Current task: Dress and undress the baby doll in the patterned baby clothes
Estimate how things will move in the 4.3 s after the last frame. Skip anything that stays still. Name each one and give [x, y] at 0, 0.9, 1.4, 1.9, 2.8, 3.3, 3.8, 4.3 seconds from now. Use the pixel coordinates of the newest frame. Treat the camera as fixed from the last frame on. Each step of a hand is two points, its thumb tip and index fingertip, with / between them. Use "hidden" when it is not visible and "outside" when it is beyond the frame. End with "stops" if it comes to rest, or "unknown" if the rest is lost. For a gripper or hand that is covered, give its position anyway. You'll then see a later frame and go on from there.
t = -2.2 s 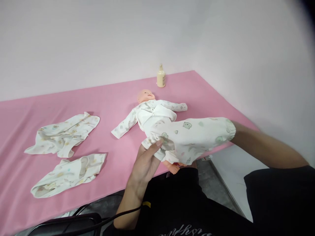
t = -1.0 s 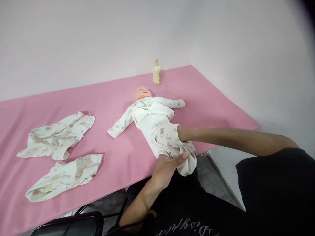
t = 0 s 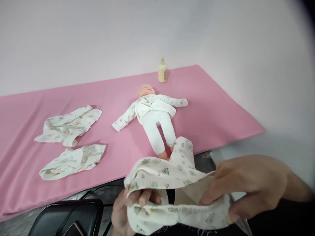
white patterned baby pants: [173, 187] [164, 188] [160, 186] [158, 178] [152, 163] [150, 166] [152, 163] [152, 164]
left hand: [134, 183]/[133, 199] [154, 174]/[156, 169] [151, 175]/[154, 165] [149, 167]/[151, 157] [152, 157]/[155, 148] [149, 159]/[152, 149] [145, 158]/[150, 147] [151, 160]/[151, 148]
right hand: [232, 217]/[202, 207] [164, 155]/[158, 154] [161, 152]/[149, 152] [158, 152]/[143, 153] [154, 179]/[160, 160] [158, 171]/[160, 166] [158, 162]/[159, 158] [163, 172]/[160, 158]

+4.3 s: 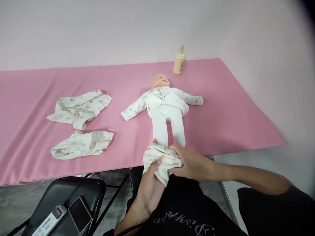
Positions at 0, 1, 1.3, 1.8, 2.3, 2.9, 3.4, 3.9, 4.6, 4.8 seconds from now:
white patterned baby pants: [161, 161] [157, 160] [159, 151] [161, 148] [165, 165] [163, 158] [174, 159] [170, 151] [176, 149] [174, 146]
left hand: [161, 157]/[160, 144] [149, 174]/[156, 160] [155, 178]/[153, 166] [161, 162]/[156, 151] [178, 147]/[175, 137] [169, 140]/[168, 141] [175, 150]/[174, 144] [184, 138]/[178, 139] [173, 129]/[172, 128] [172, 127]/[173, 125]
right hand: [173, 172]/[170, 157] [168, 153]/[170, 149] [168, 138]/[169, 135] [170, 139]/[167, 131] [190, 161]/[189, 159] [168, 172]/[172, 175] [182, 173]/[184, 178] [188, 174]/[188, 167] [209, 163]/[205, 159] [189, 175]/[191, 161]

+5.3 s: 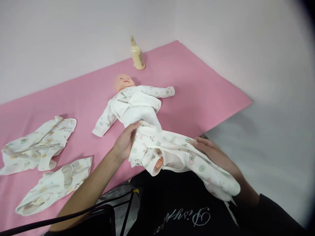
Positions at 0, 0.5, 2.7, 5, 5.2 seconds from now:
white patterned baby pants: [170, 151] [158, 146] [160, 152] [167, 158] [167, 158]
right hand: [192, 142]/[191, 150] [177, 124]/[169, 122] [218, 114]/[213, 116] [211, 154]/[198, 154] unknown

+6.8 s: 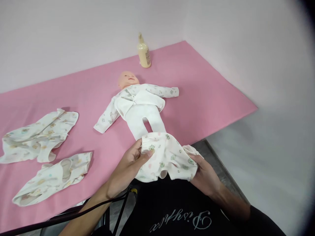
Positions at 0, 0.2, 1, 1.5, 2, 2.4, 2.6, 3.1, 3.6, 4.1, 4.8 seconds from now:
white patterned baby pants: [165, 157] [166, 158] [164, 164] [166, 165] [161, 172] [161, 172] [163, 171] [169, 165] [170, 156] [170, 153] [174, 151]
left hand: [153, 152]/[153, 137] [156, 153]/[157, 136] [160, 159]/[158, 161] [153, 165]/[167, 159] [160, 142]/[169, 141] [164, 140]/[171, 137] [167, 137]/[176, 130] [164, 142]/[173, 138] [162, 137]/[169, 137] [167, 143]/[174, 136] [172, 152]/[175, 135]
right hand: [187, 155]/[181, 153] [190, 155]/[181, 149] [177, 159]/[165, 152] [169, 157]/[161, 150] [168, 172]/[162, 176] [171, 176]/[166, 179] [175, 172]/[170, 177] [193, 156]/[186, 145] [185, 159]/[183, 146] [180, 147]/[176, 137] [188, 142]/[174, 136]

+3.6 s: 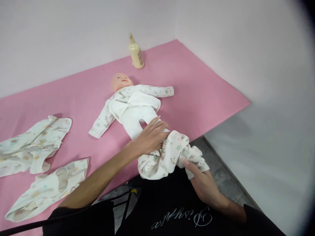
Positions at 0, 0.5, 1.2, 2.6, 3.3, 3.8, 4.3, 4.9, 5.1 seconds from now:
white patterned baby pants: [168, 156] [169, 153] [172, 151] [157, 149] [156, 148] [155, 147] [153, 146] [152, 146] [151, 140]
left hand: [160, 138]/[167, 137] [165, 143]/[172, 136] [170, 152]/[173, 135] [151, 138]/[149, 125] [139, 160]/[140, 153] [131, 146]/[129, 146] [127, 141]/[124, 142] [130, 141]/[129, 144] [124, 125]/[122, 132]
right hand: [184, 159]/[181, 145] [178, 147]/[173, 137] [186, 141]/[171, 136] [167, 125]/[163, 127] [173, 138]/[169, 135] [166, 131]/[167, 128] [160, 126]/[166, 123] [158, 123]/[160, 122] [157, 115]/[159, 116]

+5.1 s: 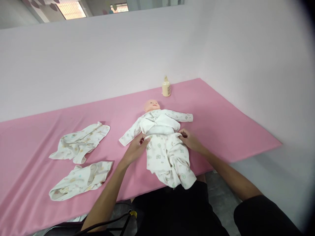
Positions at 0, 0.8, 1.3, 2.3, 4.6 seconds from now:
right hand: [177, 136]/[179, 137] [179, 146]/[176, 146] [176, 135]/[177, 137] [176, 131]/[175, 131] [145, 127]/[146, 128]

